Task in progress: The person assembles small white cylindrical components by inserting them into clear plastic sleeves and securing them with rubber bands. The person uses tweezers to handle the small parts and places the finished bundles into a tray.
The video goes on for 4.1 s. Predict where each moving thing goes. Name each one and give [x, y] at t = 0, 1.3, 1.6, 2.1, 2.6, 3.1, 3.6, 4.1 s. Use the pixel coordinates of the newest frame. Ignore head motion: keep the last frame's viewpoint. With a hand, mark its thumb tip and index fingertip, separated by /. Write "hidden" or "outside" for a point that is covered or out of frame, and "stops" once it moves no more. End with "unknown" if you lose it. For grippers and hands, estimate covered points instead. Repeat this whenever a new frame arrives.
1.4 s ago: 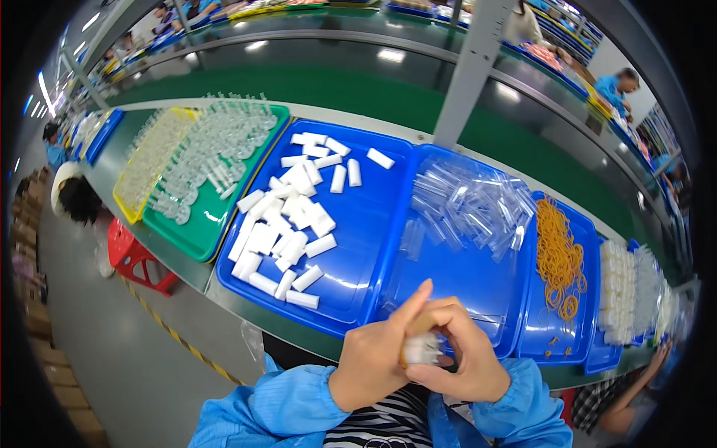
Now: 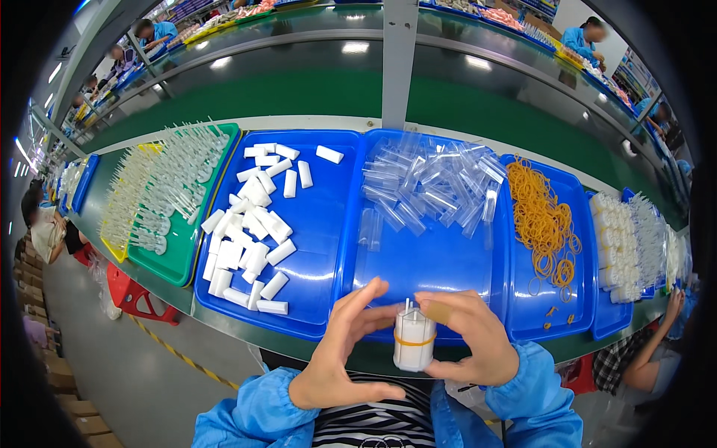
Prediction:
rubber-banded bundle of white parts: [413, 339] [382, 333] [386, 337] [389, 340] [389, 335] [385, 328] [373, 328] [408, 342]
dark metal tweezers: hidden [440, 294] [487, 271] [461, 293] [458, 330] [467, 276] [426, 283] hidden
left hand: [409, 383]/[386, 295] [401, 353]/[388, 300] [407, 356]/[396, 306] [410, 359]/[398, 309] [408, 355]/[396, 305] [389, 335]/[397, 297] [376, 329]/[407, 307] [420, 334]/[438, 326]
right hand: [418, 368]/[417, 309] [455, 303]/[455, 286] [498, 263]/[496, 258] [466, 290]/[470, 285] [437, 328]/[436, 316] [463, 279]/[471, 271] [444, 297]/[443, 280] [407, 366]/[405, 313]

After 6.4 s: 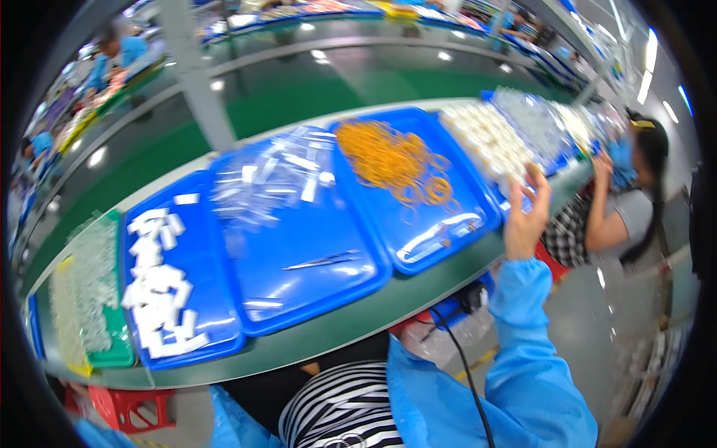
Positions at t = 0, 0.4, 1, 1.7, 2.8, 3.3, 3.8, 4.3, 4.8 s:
clear pronged holder for white parts: hidden hidden hidden [114, 284] [223, 330] [187, 351] [222, 338] [213, 353] [195, 352]
small white plastic part: hidden hidden hidden hidden [222, 319] [187, 346] [228, 334] hidden hidden
small white plastic part: hidden hidden hidden hidden hidden hidden [190, 284] [206, 356] hidden
right hand: [515, 181]/[532, 165] [397, 195]/[393, 176] [288, 306]/[280, 288] [214, 287]/[200, 287] [225, 312]/[211, 289] [203, 320]/[192, 317] [187, 283]/[184, 267] [210, 358]/[201, 342] [184, 309]/[164, 301]

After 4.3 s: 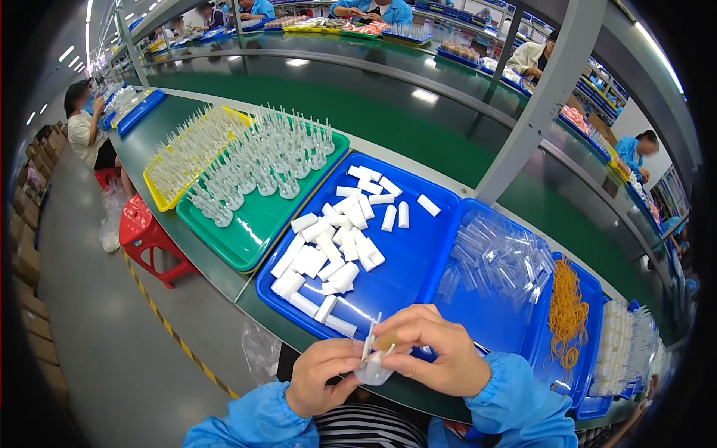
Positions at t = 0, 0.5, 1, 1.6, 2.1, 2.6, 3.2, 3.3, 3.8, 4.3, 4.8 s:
clear pronged holder for white parts: [373, 358] [336, 333] [364, 344] [373, 347] [351, 325] [370, 337] [378, 337] [377, 342] [344, 325] [366, 316] [386, 308]
small white plastic part: hidden [341, 276] [393, 280] [380, 351] hidden hidden hidden hidden hidden hidden hidden
small white plastic part: hidden hidden hidden hidden [377, 245] [384, 300] [390, 336] [388, 345] hidden hidden hidden
small white plastic part: hidden hidden hidden hidden [371, 285] [371, 285] [371, 285] [371, 285] [371, 285] [385, 307] [412, 304]
left hand: [368, 370]/[356, 358] [338, 357]/[328, 351] [355, 373]/[367, 369] [364, 367]/[356, 354] [356, 356]/[358, 343] [357, 379]/[377, 359] [368, 371]/[378, 367] [359, 365]/[365, 360] [349, 356]/[348, 348] [364, 352]/[373, 331] [396, 340]/[391, 333]
right hand: [384, 368]/[382, 348] [369, 297]/[356, 273] [393, 288]/[391, 260] [378, 363]/[372, 336] [387, 257]/[385, 249] [387, 301]/[392, 281] [390, 348]/[392, 318] [385, 361]/[386, 330] [381, 290]/[386, 276] [387, 319]/[388, 288] [410, 330]/[400, 311]

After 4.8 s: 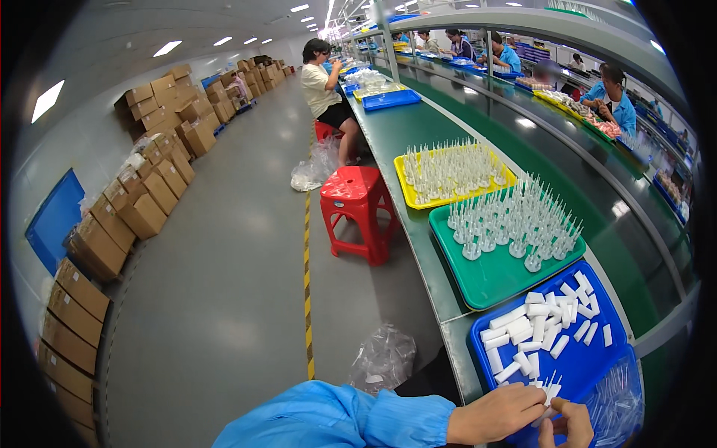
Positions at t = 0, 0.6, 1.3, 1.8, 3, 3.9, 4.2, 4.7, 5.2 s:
clear pronged holder for white parts: [546, 395] [537, 401] [552, 430] [547, 430] [542, 428] [541, 434] [540, 439] [539, 432] [553, 437]
small white plastic part: [563, 402] [579, 411] [556, 439] hidden hidden hidden hidden hidden hidden
left hand: [532, 423]/[532, 416] [504, 428]/[532, 419] [512, 447]/[536, 446] [521, 439]/[538, 415] [529, 440]/[547, 423] [528, 447]/[546, 432] outside/[543, 436] [529, 447]/[547, 430] [529, 440]/[547, 422]
right hand: [550, 420]/[558, 402] [586, 410]/[586, 394] [557, 443]/[564, 426] [550, 442]/[564, 422] outside/[545, 445] outside/[578, 434] outside/[570, 441] outside/[567, 435] outside/[578, 441]

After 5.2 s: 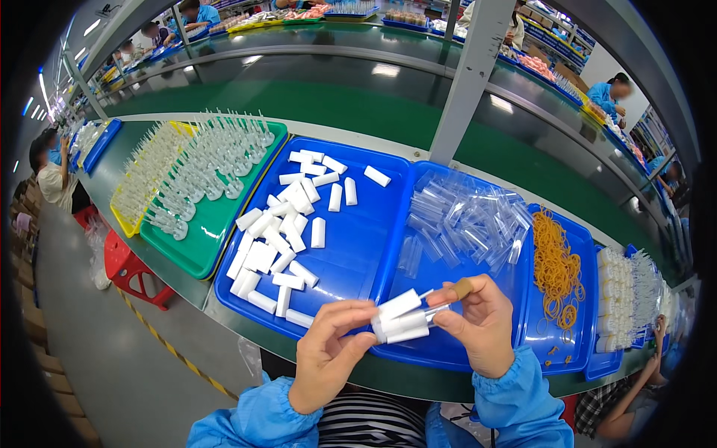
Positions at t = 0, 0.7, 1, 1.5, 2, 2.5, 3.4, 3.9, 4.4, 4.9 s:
clear pronged holder for white parts: [401, 318] [398, 342] [398, 338] [401, 334] [395, 329] [393, 331] [413, 335] [408, 337] [411, 335] [402, 334]
clear plastic sleeve: hidden [519, 273] [503, 280] [475, 291] [439, 323] [434, 327] [436, 340] hidden hidden hidden
clear plastic sleeve: hidden hidden hidden hidden hidden hidden hidden hidden [485, 297] [443, 327]
left hand: [376, 340]/[373, 313] [387, 358]/[390, 331] [383, 353]/[390, 325] [390, 353]/[397, 328] [392, 352]/[393, 328] [393, 348]/[394, 328] [395, 364]/[386, 328] [392, 349]/[399, 324] [401, 353]/[408, 330] [396, 353]/[400, 332]
right hand: [431, 320]/[444, 295] [431, 346]/[434, 324] [505, 290]/[496, 272] [480, 299]/[472, 280] [426, 324]/[441, 304] [410, 337]/[430, 315] [405, 360]/[427, 323] [504, 269]/[512, 259] [475, 308]/[486, 279] [427, 335]/[437, 317]

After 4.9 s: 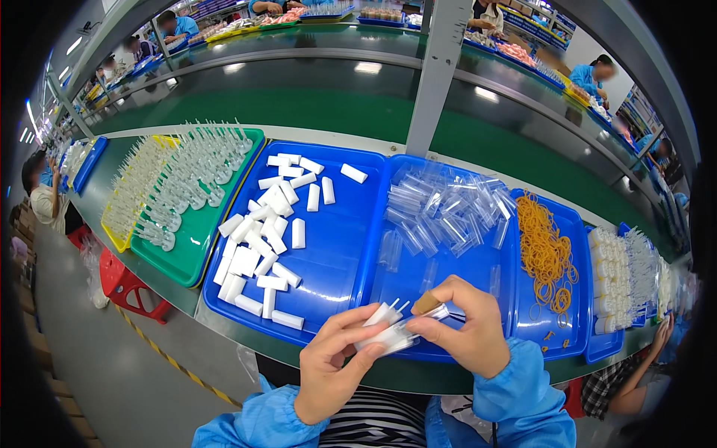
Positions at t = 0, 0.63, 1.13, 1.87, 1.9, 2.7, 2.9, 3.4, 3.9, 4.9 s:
clear pronged holder for white parts: [385, 329] [388, 332] [402, 331] [391, 327] [391, 328] [383, 335] [379, 334] [377, 338] [386, 330] [403, 341]
clear plastic sleeve: [426, 319] [408, 333] [416, 340] hidden hidden hidden hidden hidden hidden hidden
clear plastic sleeve: [494, 280] [494, 280] [494, 280] hidden hidden [424, 324] [424, 324] [418, 344] [410, 330] hidden
left hand: [382, 348]/[384, 327] [387, 345]/[388, 322] [379, 360]/[377, 340] [379, 348]/[385, 323] [379, 348]/[384, 325] [380, 351]/[381, 328] [380, 348]/[381, 325] [384, 347]/[382, 332] [384, 350]/[385, 323] [384, 362]/[389, 334]
right hand: [410, 328]/[419, 310] [403, 329]/[412, 317] [395, 352]/[416, 324] [481, 298]/[486, 275] [479, 300]/[484, 276] [408, 337]/[418, 309] [408, 338]/[420, 312] [397, 351]/[415, 331] [403, 334]/[407, 315] [412, 358]/[417, 331]

